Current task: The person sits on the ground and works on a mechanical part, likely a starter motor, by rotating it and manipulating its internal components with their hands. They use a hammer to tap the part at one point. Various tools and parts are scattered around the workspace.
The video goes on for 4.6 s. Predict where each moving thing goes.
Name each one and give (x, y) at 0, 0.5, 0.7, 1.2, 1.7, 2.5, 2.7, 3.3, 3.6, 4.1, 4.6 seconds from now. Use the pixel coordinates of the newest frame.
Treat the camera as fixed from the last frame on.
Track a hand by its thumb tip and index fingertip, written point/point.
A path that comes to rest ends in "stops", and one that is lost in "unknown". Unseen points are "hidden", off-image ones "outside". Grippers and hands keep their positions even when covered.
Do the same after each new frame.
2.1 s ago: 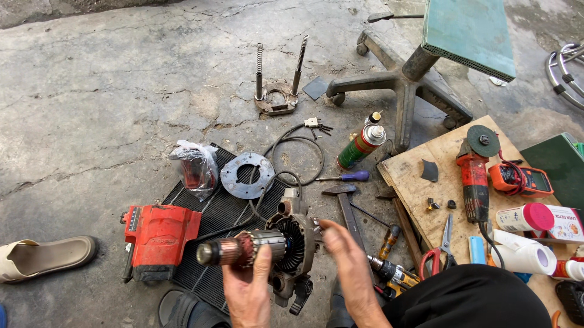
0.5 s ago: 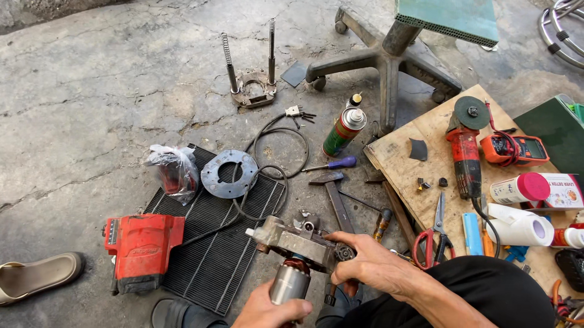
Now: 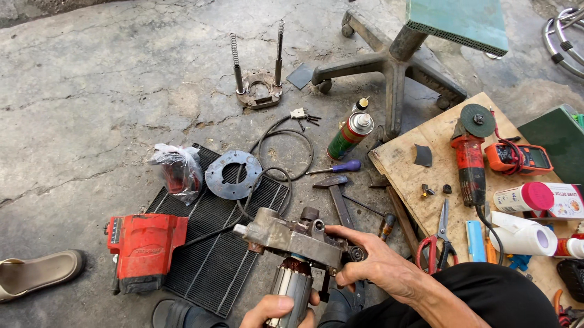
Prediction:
right hand: (341, 284)/(320, 234) (348, 283)/(329, 235) (345, 279)/(325, 235) (337, 284)/(320, 240) (345, 285)/(331, 234) (347, 285)/(326, 234) (346, 281)/(328, 234) (344, 281)/(325, 234) (344, 280)/(325, 234) (343, 279)/(324, 233) (346, 277)/(332, 233)

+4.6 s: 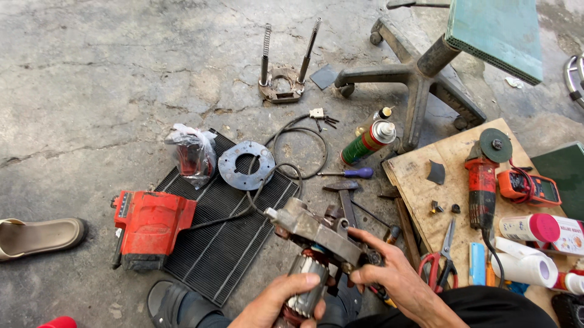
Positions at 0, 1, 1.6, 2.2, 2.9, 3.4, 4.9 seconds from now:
motor armature with metal housing: (313, 248) (305, 246) (308, 240) (337, 240) (278, 190) (315, 203) (306, 218)
right hand: (356, 281)/(343, 236) (345, 284)/(329, 234) (348, 282)/(342, 231) (367, 290)/(387, 247) (330, 252)/(329, 246) (362, 249)/(372, 236) (343, 235)/(353, 229)

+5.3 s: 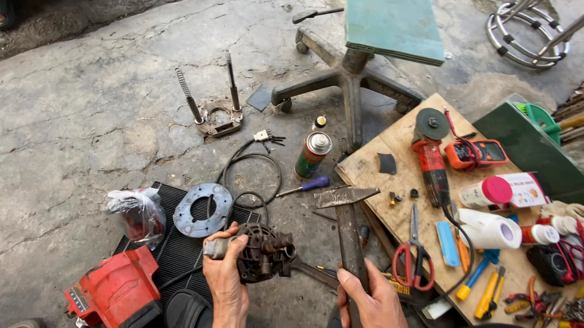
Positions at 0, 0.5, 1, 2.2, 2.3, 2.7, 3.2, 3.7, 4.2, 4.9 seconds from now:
motor armature with metal housing: (257, 253) (260, 254) (259, 229) (279, 248) (281, 248) (280, 257) (258, 255) (247, 262) (252, 261) (270, 252)
hammer: (349, 235) (338, 263) (340, 268) outside outside (401, 257) (338, 261) (308, 299) stops
short metal punch rod: (284, 240) (285, 236) hidden (300, 228) (301, 228) (326, 207) (326, 207) (326, 207) (318, 188) hidden
left hand: (244, 241)/(229, 239) (248, 241)/(230, 240) (242, 221)/(228, 221) (267, 233)/(253, 230) (266, 232)/(251, 229) (258, 234)/(244, 231) (229, 250)/(224, 245) (213, 263)/(207, 256) (222, 256)/(220, 250) (255, 246)/(245, 239)
right hand: (342, 272)/(341, 282) (349, 312)/(354, 304) (336, 306)/(332, 305) (538, 313)/(527, 310) outside (379, 298)/(386, 299) (326, 273)/(332, 293) (330, 221)/(327, 215) (328, 210)/(332, 199) (296, 256)/(297, 251)

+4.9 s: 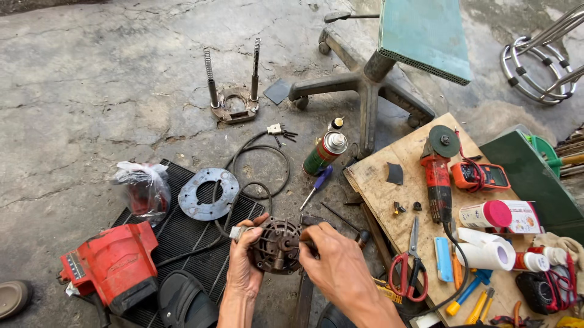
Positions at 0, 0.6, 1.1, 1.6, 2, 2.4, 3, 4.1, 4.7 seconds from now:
motor armature with metal housing: (276, 246) (275, 249) (278, 249) (277, 247) (285, 252) (286, 255) (269, 280) (288, 272) (289, 270)
short metal punch rod: hidden hidden hidden hidden hidden (328, 260) (334, 291) hidden hidden
left hand: (260, 238)/(250, 230) (266, 231)/(258, 230) (269, 217)/(265, 216) (226, 252)/(239, 256) (265, 239)/(282, 241) (249, 235)/(253, 235) (231, 271)/(232, 271) (260, 272)/(253, 263) (259, 272)/(253, 262)
right hand: (304, 253)/(305, 248) (282, 276)/(285, 236) (289, 261)/(290, 248) (292, 260)/(289, 242) (296, 265)/(296, 249) (327, 259)/(321, 254) (326, 255)/(307, 269) (328, 251)/(326, 266) (326, 250)/(325, 266)

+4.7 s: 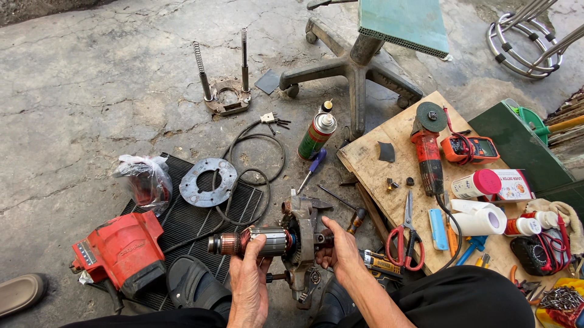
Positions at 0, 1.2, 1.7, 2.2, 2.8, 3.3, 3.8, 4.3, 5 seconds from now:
motor armature with metal housing: (289, 242) (289, 247) (289, 247) (296, 243) (316, 255) (314, 255) (309, 254) (306, 252) (291, 245)
left hand: (260, 242)/(254, 236) (265, 249)/(255, 232) (265, 251)/(257, 233) (293, 250)/(271, 225) (324, 276)/(310, 241) (318, 280)/(308, 246) (308, 274)/(296, 242) (303, 268)/(293, 235) (262, 239)/(263, 240)
right hand: (324, 223)/(324, 239) (319, 225)/(319, 240) (320, 227)/(320, 239) (316, 233)/(319, 241) (320, 236)/(314, 238) (317, 240)/(312, 239) (320, 237)/(311, 239) (317, 242)/(315, 242) (323, 229)/(329, 241)

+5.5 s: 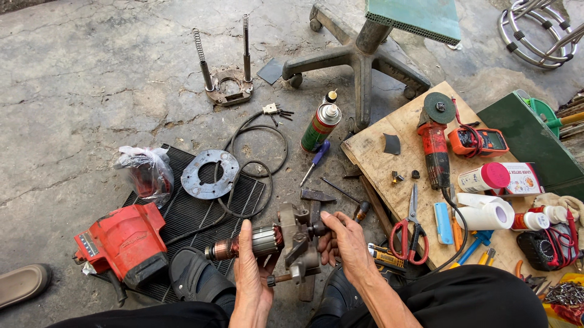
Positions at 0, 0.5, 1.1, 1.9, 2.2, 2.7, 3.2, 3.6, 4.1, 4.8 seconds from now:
motor armature with metal housing: (283, 242) (261, 245) (272, 244) (280, 251) (281, 250) (281, 250) (282, 248) (277, 245) (279, 231) (273, 225)
short metal punch rod: hidden (332, 206) (334, 175) stops
left hand: (246, 229)/(257, 235) (230, 236)/(241, 247) (239, 228)/(255, 231) (247, 227)/(259, 232) (247, 227)/(259, 234) (249, 227)/(262, 232) (249, 231)/(271, 237) (251, 273)/(264, 257) (239, 223)/(253, 222) (227, 227)/(242, 219)
right hand: (323, 218)/(327, 233) (344, 208)/(340, 208) (304, 231)/(307, 231) (315, 246)/(316, 251) (316, 239)/(313, 243) (318, 239)/(314, 232) (324, 242)/(320, 234) (318, 245)/(314, 238) (301, 266)/(297, 269) (289, 284)/(281, 230)

